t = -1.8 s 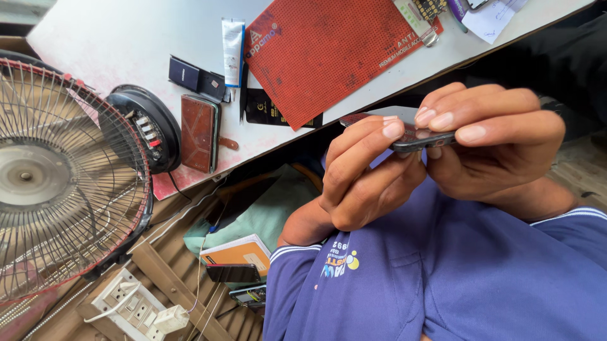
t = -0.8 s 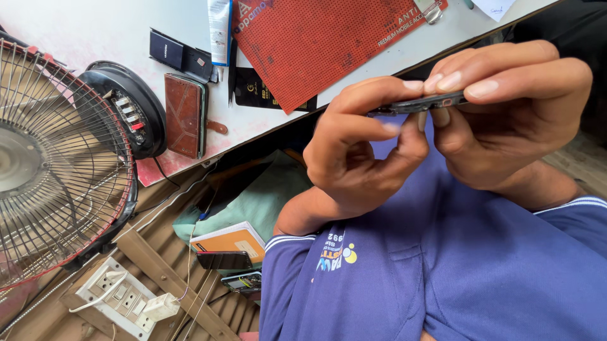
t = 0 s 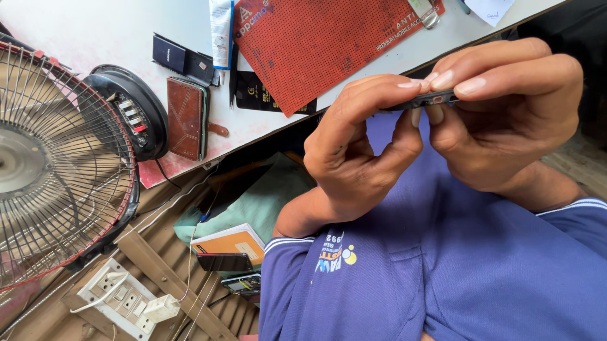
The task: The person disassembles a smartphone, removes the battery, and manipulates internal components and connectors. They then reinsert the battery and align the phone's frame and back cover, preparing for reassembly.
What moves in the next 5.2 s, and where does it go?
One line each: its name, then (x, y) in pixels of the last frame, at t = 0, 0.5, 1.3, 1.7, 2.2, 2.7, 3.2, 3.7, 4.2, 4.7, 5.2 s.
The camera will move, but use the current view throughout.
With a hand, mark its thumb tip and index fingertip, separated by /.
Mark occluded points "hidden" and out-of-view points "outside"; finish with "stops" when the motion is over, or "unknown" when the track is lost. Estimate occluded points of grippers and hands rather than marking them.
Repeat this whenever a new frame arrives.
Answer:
opened smartphone with exposed internals: (422, 101) (422, 96) (413, 93) (413, 87) (416, 85) (414, 85) (404, 104) (414, 94) (405, 101) stops
left hand: (416, 115)/(400, 88) (411, 108)/(397, 78) (406, 109)/(394, 86) (405, 98)/(393, 76) (409, 97)/(400, 71) (410, 93)/(398, 72) (402, 114)/(384, 92) (398, 114)/(386, 74) (397, 99)/(390, 69) (402, 94)/(390, 65) (396, 96)/(386, 68)
right hand: (429, 102)/(480, 78) (428, 98)/(471, 73) (425, 96)/(461, 68) (422, 86)/(460, 61) (428, 78)/(469, 50) (423, 78)/(464, 53) (415, 105)/(458, 82) (427, 94)/(460, 73) (405, 93)/(419, 79) (423, 88)/(462, 55) (422, 92)/(481, 59)

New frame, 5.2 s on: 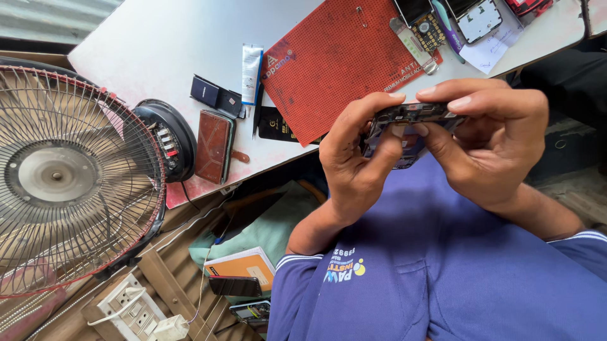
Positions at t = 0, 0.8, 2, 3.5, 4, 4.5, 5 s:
opened smartphone with exposed internals: (411, 134) (412, 138) (415, 146) (427, 151) (430, 150) (430, 149) (421, 141)
left hand: (401, 128)/(392, 105) (418, 137)/(414, 114) (419, 142)/(416, 119) (417, 171)/(425, 153) (419, 168)/(426, 150) (422, 157)/(425, 140) (418, 142)/(417, 127)
right hand: (424, 125)/(471, 99) (435, 128)/(465, 111) (429, 141)/(464, 129) (425, 158)/(472, 156) (421, 160)/(470, 152) (427, 150)/(472, 142) (430, 143)/(469, 123)

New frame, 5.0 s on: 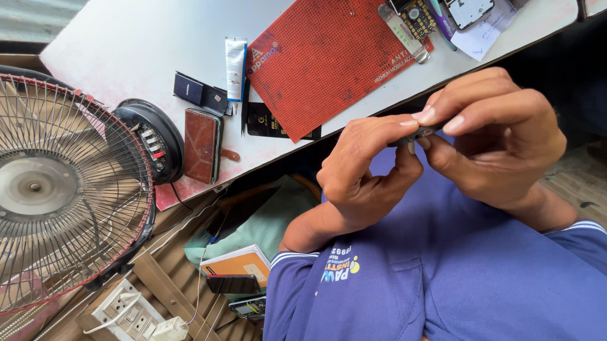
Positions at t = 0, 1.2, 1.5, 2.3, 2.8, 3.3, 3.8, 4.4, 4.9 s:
opened smartphone with exposed internals: (413, 136) (401, 118) (343, 111) (318, 75) (298, 68) (312, 68) (315, 85) (328, 84) (327, 85)
silver phone battery with yellow edges: hidden hidden outside outside outside (400, 24) (372, 51) (363, 50) (363, 50)
left hand: (410, 138)/(408, 122) (393, 115)/(385, 89) (306, 101)/(292, 83) (317, 100)/(302, 74) (307, 84)/(286, 67) (309, 87)/(296, 65) (314, 107)/(296, 82) (338, 112)/(317, 93) (328, 110)/(312, 86)
right hand: (423, 137)/(463, 116) (410, 110)/(441, 77) (388, 107)/(382, 69) unknown

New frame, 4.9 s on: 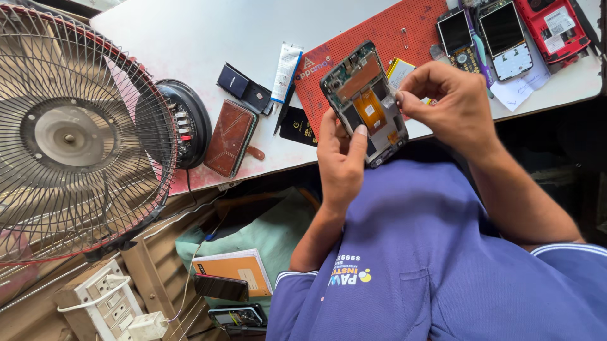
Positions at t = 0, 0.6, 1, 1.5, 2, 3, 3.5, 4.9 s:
opened smartphone with exposed internals: (366, 105) (363, 107) (365, 107) (375, 108) (381, 115) (341, 107) (354, 103) (358, 99)
silver phone battery with yellow edges: (408, 81) (408, 81) (408, 81) (408, 81) (408, 81) (419, 94) (424, 113) (379, 122)
left hand: (362, 129)/(351, 103) (358, 129)/(347, 102) (358, 130)/(350, 103) (356, 128)/(352, 95) (364, 139)/(353, 101) (341, 123)/(317, 97) (365, 113)/(340, 87) (353, 108)/(345, 90)
right hand: (398, 96)/(402, 91) (397, 101)/(398, 87) (394, 98)/(398, 93) (410, 101)/(402, 86) (415, 100)/(408, 91) (420, 104)/(434, 78) (435, 116)/(442, 101) (394, 158)/(387, 110)

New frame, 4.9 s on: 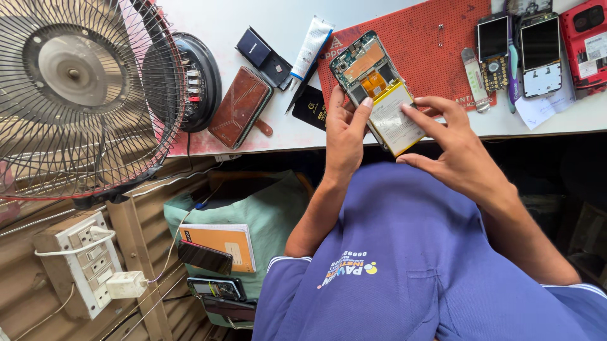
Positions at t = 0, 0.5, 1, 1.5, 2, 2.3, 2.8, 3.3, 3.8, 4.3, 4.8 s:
opened smartphone with exposed internals: (376, 92) (370, 99) (374, 100) (374, 100) (380, 101) (385, 103) (389, 110) (388, 114) (393, 122) (388, 130) (392, 139)
silver phone battery with yellow edges: (396, 119) (391, 130) (446, 115) (387, 117) (395, 116) (403, 116) (404, 122) (399, 129) (404, 137) (396, 146) (398, 154)
left hand: (369, 100)/(364, 81) (364, 97)/(356, 80) (365, 96)/(354, 77) (366, 102)/(357, 81) (376, 108)/(366, 87) (378, 113)/(369, 89) (381, 133)/(380, 103) (377, 137)/(377, 106) (386, 140)/(383, 108) (380, 124)/(383, 114) (389, 134)/(390, 123)
right hand: (401, 158)/(405, 109) (412, 159)/(400, 130) (455, 130)/(458, 124) (403, 144)/(407, 122) (390, 145)/(407, 114) (387, 145)/(412, 109) (387, 152)/(407, 107) (405, 142)/(413, 103) (410, 144)/(414, 108) (412, 140)/(414, 115) (416, 129)/(415, 105)

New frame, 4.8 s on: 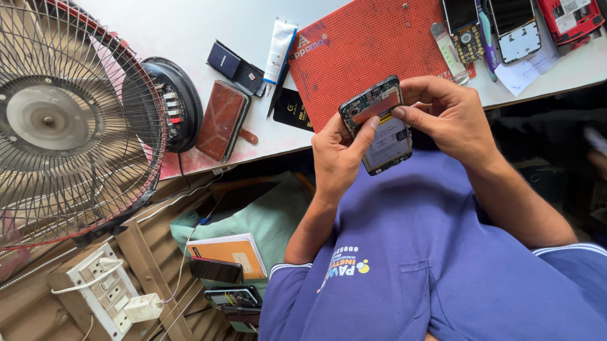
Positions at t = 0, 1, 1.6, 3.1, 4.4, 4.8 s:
opened smartphone with exposed internals: (378, 126) (387, 139) (392, 144) (375, 144) (377, 65) (379, 50)
silver phone battery with yellow edges: (385, 141) (388, 157) (389, 162) (376, 156) (382, 77) (387, 59)
left hand: (374, 122)/(373, 110) (386, 126)/(386, 111) (395, 133)/(389, 114) (370, 114)/(367, 105) (314, 123)/(318, 116) (310, 132)/(314, 126)
right hand: (401, 112)/(396, 88) (416, 119)/(412, 85) (420, 122)/(413, 97) (397, 115)/(392, 108) (366, 35)/(366, 22) (363, 56)/(383, 5)

